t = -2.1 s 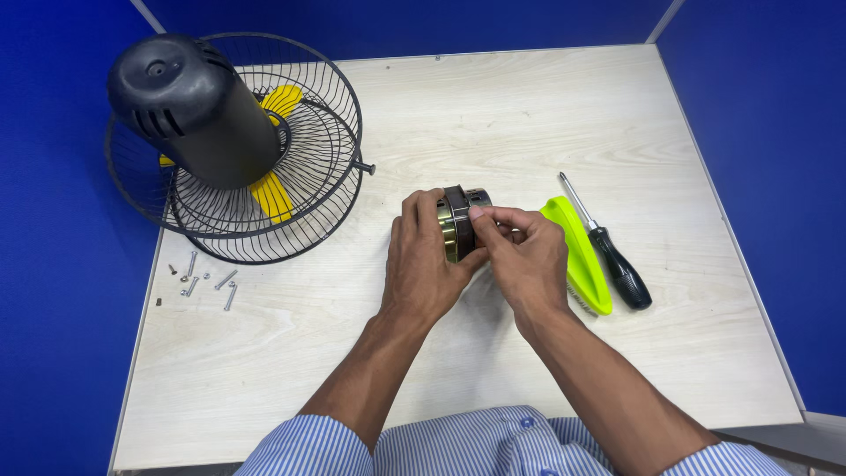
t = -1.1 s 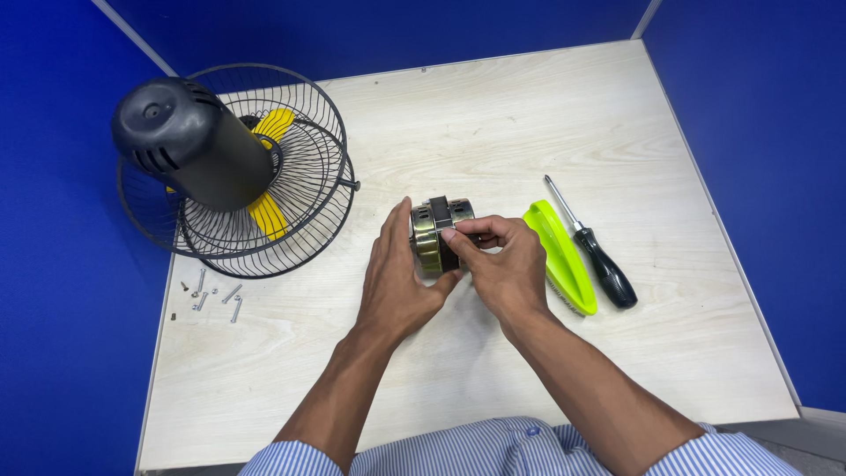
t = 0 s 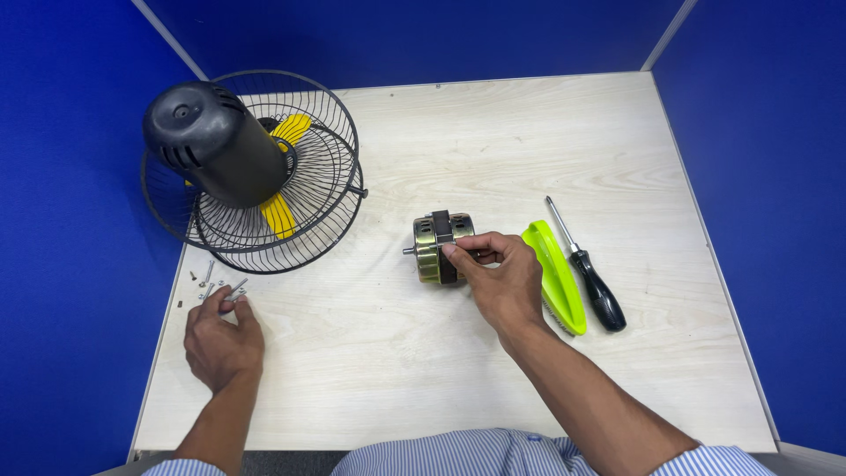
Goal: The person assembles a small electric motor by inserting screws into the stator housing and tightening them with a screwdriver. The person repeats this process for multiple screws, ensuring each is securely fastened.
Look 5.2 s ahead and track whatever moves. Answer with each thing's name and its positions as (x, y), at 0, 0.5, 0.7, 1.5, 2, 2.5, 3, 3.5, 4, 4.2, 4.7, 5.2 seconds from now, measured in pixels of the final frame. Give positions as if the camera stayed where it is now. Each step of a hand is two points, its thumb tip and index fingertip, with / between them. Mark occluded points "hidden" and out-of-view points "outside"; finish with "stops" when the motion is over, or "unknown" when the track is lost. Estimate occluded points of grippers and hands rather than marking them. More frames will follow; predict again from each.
small silver nut: (240, 298) (240, 298) (240, 298) (240, 298) (240, 298) (240, 298) (240, 298) (240, 298) (244, 298) (275, 278) (419, 242) (430, 237)
left hand: (244, 305)/(230, 294) (244, 293)/(235, 291) (244, 295)/(239, 289) (249, 289)/(246, 289) (240, 288)/(223, 277) (262, 304)/(245, 285) (272, 310)/(235, 286) (216, 327)/(194, 317) (231, 325)/(225, 322) (252, 307)/(246, 303) (415, 258)/(414, 253) (429, 253)/(429, 243)

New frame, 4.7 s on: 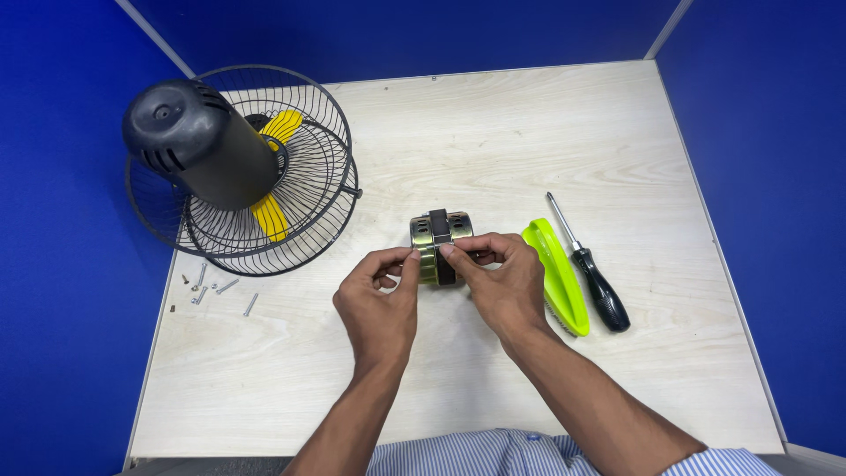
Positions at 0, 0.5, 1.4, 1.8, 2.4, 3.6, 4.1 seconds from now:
small silver nut: (415, 250) (430, 242) stops
left hand: (414, 258)/(413, 253) (429, 253)/(429, 243) (427, 253)/(426, 246) stops

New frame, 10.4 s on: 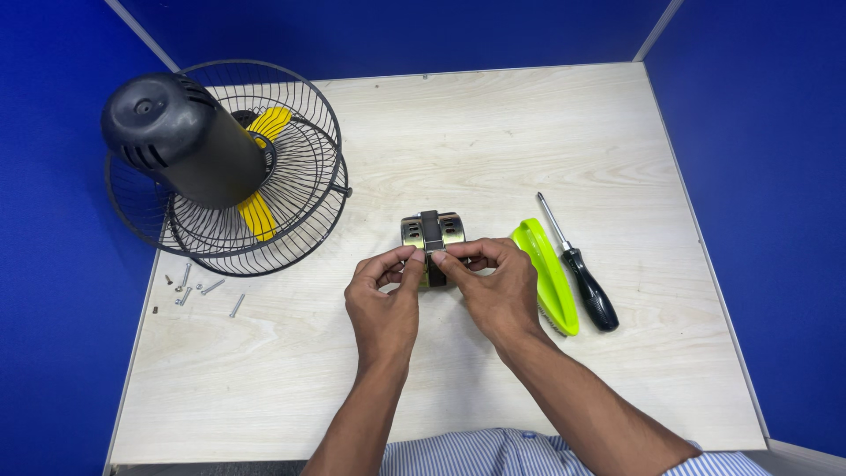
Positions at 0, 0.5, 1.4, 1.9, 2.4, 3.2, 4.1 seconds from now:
left hand: (420, 259)/(419, 254) (422, 256)/(414, 252) (423, 256)/(414, 250) (424, 249)/(404, 236) stops

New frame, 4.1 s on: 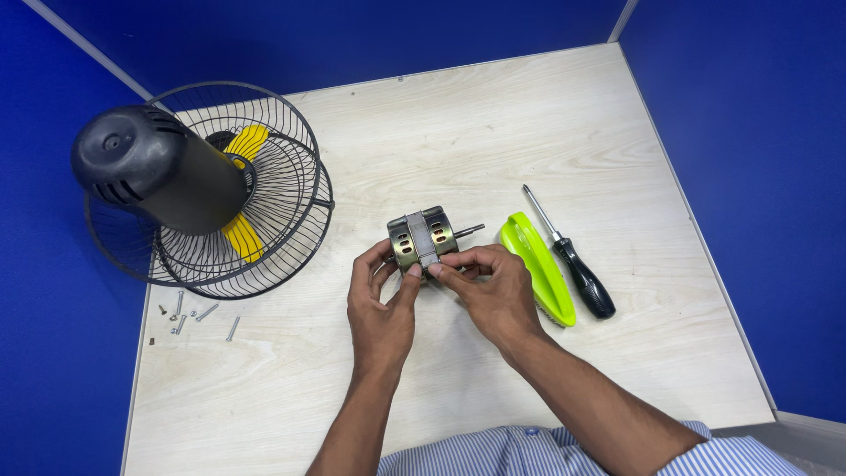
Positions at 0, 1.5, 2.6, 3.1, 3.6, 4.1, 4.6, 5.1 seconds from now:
left hand: (419, 272)/(396, 245) (422, 271)/(393, 245) (420, 268)/(389, 247) (389, 304)/(370, 269) (379, 300)/(368, 275) (424, 266)/(390, 235) stops

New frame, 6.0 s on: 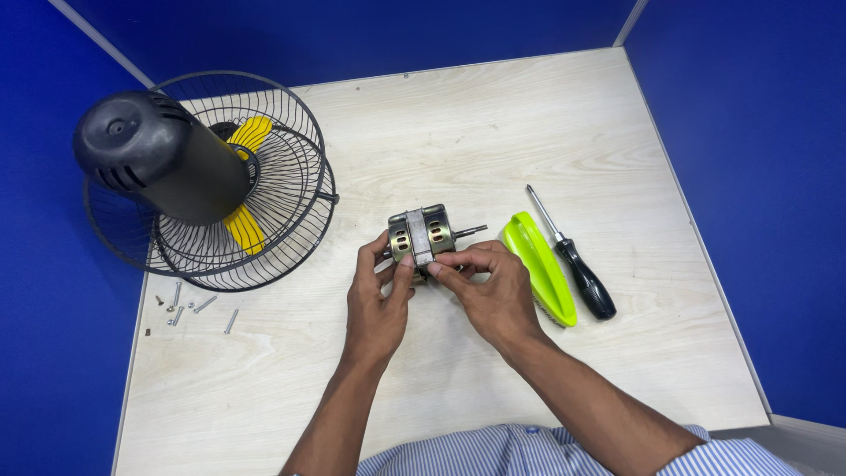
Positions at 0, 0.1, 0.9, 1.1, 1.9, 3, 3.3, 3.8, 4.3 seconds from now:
small metal electric motor: (420, 239) (421, 239) (420, 241) (424, 238) (430, 241) (433, 236) (434, 227) (438, 220) (442, 217)
black-handled screwdriver: (571, 254) (571, 254) (571, 254) (571, 254) (571, 254) (588, 216) (539, 251) (527, 264) (525, 263)
long silver screw: (424, 264) (425, 264) (426, 264) (431, 259) (435, 260) (435, 253) (433, 244) (438, 236) (440, 232)
left hand: (407, 259)/(393, 239) (408, 261)/(392, 236) (414, 263)/(390, 235) (417, 260)/(392, 233) (419, 260)/(396, 234) (420, 253)/(399, 228) (418, 243)/(403, 220) (423, 235)/(408, 216) (425, 231)/(413, 210)
right hand: (431, 277)/(435, 265) (430, 275)/(433, 262) (436, 273)/(437, 260) (445, 268)/(441, 256) (525, 236)/(528, 233) (595, 219)/(586, 224) (542, 256)/(543, 248) (528, 279)/(542, 266) (526, 277)/(540, 264)

